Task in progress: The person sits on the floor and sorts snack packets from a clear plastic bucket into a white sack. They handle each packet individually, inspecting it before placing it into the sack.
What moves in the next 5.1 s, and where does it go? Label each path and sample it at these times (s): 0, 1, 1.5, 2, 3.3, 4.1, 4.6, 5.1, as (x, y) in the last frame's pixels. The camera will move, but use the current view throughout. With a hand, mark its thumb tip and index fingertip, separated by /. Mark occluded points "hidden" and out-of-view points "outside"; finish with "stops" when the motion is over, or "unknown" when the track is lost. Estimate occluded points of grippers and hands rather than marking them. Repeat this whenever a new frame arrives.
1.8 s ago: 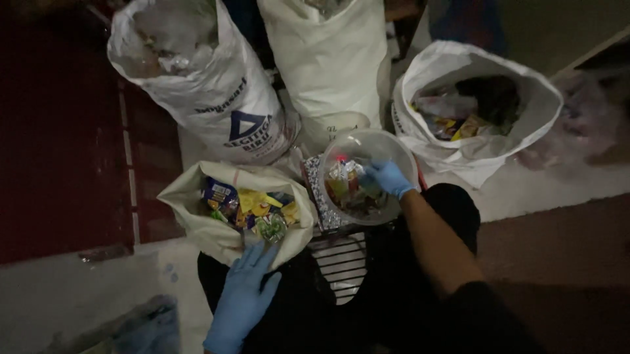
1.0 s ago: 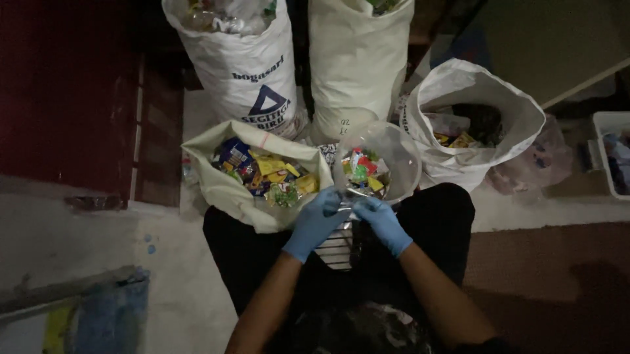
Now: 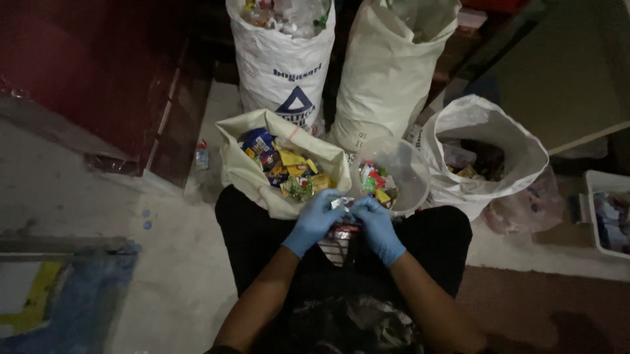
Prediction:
silver foil wrapper: (343, 205) (334, 213) (272, 153) hidden hidden hidden hidden hidden
bright green wrapper: (369, 185) (369, 185) (369, 185) (369, 185) (379, 163) (375, 169) (373, 184) (356, 200)
left hand: (342, 206)/(339, 194) (335, 209)/(334, 205) (282, 162)/(279, 159) (260, 144)/(259, 141) (332, 222)/(343, 208) (333, 220)/(343, 203) (374, 210)/(360, 179) (355, 201)/(351, 201)
right hand: (354, 208)/(354, 207) (340, 220)/(340, 206) (368, 207)/(368, 204) (403, 188)/(401, 190) (374, 175)/(369, 175) (377, 176)/(373, 180) (372, 194)/(379, 199) (360, 211)/(356, 214)

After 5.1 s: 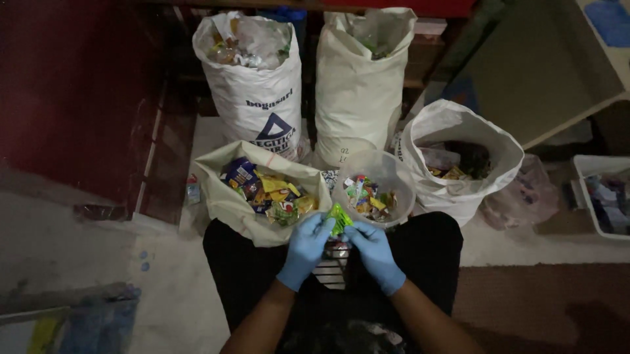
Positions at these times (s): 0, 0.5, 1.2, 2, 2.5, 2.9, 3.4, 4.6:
bright green wrapper: (339, 219) (339, 229) (338, 229) (327, 239) (328, 238) (321, 235) (317, 237) hidden
left hand: (336, 221)/(334, 221) (339, 227)/(334, 218) (327, 231)/(339, 228) (332, 238)/(329, 235) (328, 233)/(324, 225) (319, 229)/(316, 222) (315, 238)/(315, 233) (299, 196)/(299, 188)
right hand: (344, 229)/(340, 233) (344, 226)/(344, 220) (342, 228)/(342, 221) (327, 244)/(326, 238) (326, 237)/(326, 229) (317, 240)/(315, 226) (320, 239)/(318, 237) (375, 191)/(374, 197)

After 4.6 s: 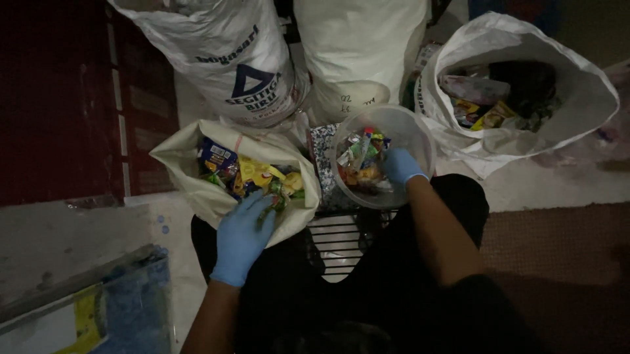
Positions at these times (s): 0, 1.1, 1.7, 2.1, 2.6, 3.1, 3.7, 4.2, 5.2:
long red and yellow wrapper: (379, 162) (332, 242) (333, 241) (315, 242) (289, 246) (306, 242) (308, 234) (308, 246) (300, 238)
left hand: (273, 208)/(273, 195) (316, 213)/(309, 195) (290, 230)/(279, 228) (274, 236)/(268, 237) (260, 241)/(260, 240) (289, 235)/(286, 231) (320, 230)/(309, 212) (309, 252)/(301, 228) (303, 250)/(294, 229)
right hand: (383, 160)/(384, 166) (360, 248)/(346, 246) (380, 236)/(362, 228) (378, 222)/(367, 214) (375, 240)/(380, 214) (331, 237)/(330, 225) (326, 241)/(323, 221) (313, 243)/(312, 229) (308, 233)/(311, 218)

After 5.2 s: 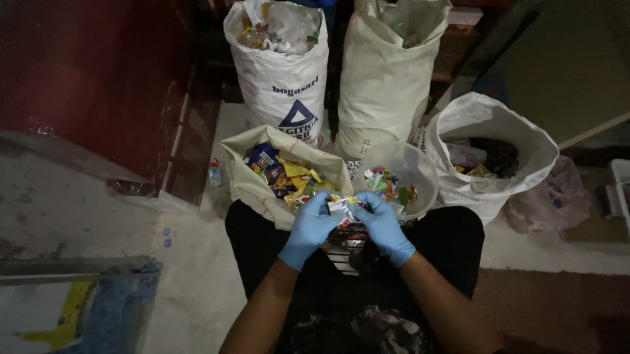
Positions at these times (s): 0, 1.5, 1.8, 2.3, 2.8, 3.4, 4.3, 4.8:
long red and yellow wrapper: (343, 207) (329, 204) (279, 173) hidden hidden hidden hidden hidden
white, red and blue wrapper: hidden hidden hidden hidden (368, 174) (400, 167) (356, 204) (360, 200)
left hand: (346, 213)/(341, 196) (326, 203)/(324, 195) (280, 177)/(274, 170) (259, 169)/(256, 175) (285, 162)/(286, 155) (385, 185)/(381, 164) (349, 192)/(352, 181) (363, 202)/(357, 178)
right hand: (347, 208)/(351, 197) (336, 221)/(332, 198) (364, 212)/(359, 198) (405, 185)/(402, 181) (367, 186)/(369, 189) (396, 165)/(394, 166) (368, 202)/(353, 182) (355, 201)/(357, 196)

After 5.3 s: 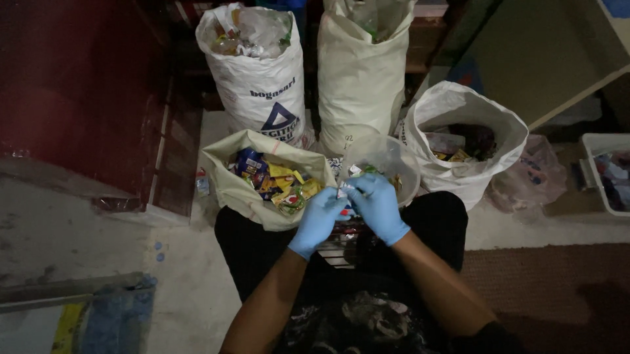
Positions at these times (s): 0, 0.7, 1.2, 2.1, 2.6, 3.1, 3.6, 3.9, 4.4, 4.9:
white, red and blue wrapper: (345, 198) (333, 195) (325, 206) hidden hidden hidden hidden hidden hidden hidden
small red packet: hidden hidden hidden hidden hidden hidden (379, 163) (372, 176) (348, 191) (318, 175)
green and orange sachet: hidden hidden hidden (362, 178) (362, 178) (364, 176) (388, 161) (386, 175) (363, 189) (369, 184)
left hand: (348, 199)/(347, 196) (335, 193)/(333, 179) (331, 207)/(328, 204) (239, 162)/(239, 168) (242, 174)/(241, 183) (294, 192)/(298, 191) (339, 201)/(342, 193) (364, 189)/(355, 163) (345, 189)/(340, 187) (311, 176)/(308, 175)
right hand: (344, 187)/(345, 186) (344, 200)/(333, 191) (326, 209)/(327, 207) (376, 180)/(370, 177) (372, 174)/(376, 179) (364, 179)/(361, 179) (382, 160)/(379, 162) (372, 168)/(371, 168) (356, 183)/(352, 192) (362, 182)/(363, 195)

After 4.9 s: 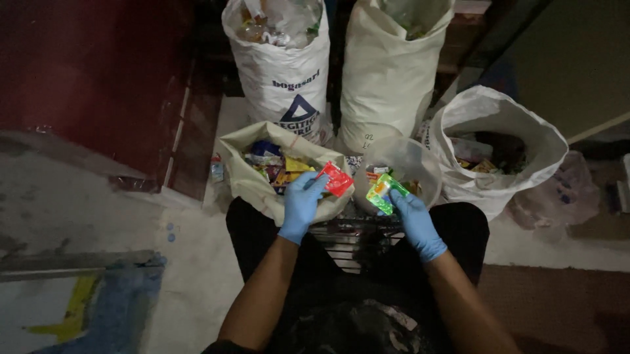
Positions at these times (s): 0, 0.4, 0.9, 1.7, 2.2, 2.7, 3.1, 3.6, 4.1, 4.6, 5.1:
small red packet: (335, 180) (311, 168) (262, 153) (264, 160) (264, 160) hidden hidden hidden hidden hidden hidden
green and orange sachet: (387, 194) (384, 195) (388, 202) (353, 195) (294, 173) (268, 157) (274, 158) stops
white sachet: hidden hidden hidden hidden hidden hidden hidden hidden (394, 194) (387, 187) (374, 201)
left hand: (327, 179)/(324, 177) (302, 167)/(301, 166) (257, 154)/(253, 150) (338, 203)/(334, 194) (280, 178)/(279, 177) (255, 164)/(256, 163) (251, 161)/(248, 159) (302, 184)/(301, 180) (324, 194)/(326, 191) (369, 201)/(361, 182) (372, 204)/(373, 216)
right hand: (380, 192)/(380, 205) (402, 187)/(395, 195) (384, 205)/(389, 198) (361, 182)/(359, 193) (352, 200)/(340, 194) (377, 196)/(368, 190) (403, 180)/(391, 177) (392, 183)/(398, 190) (390, 184)/(398, 192) (392, 183)/(391, 184) (387, 190)/(386, 199)

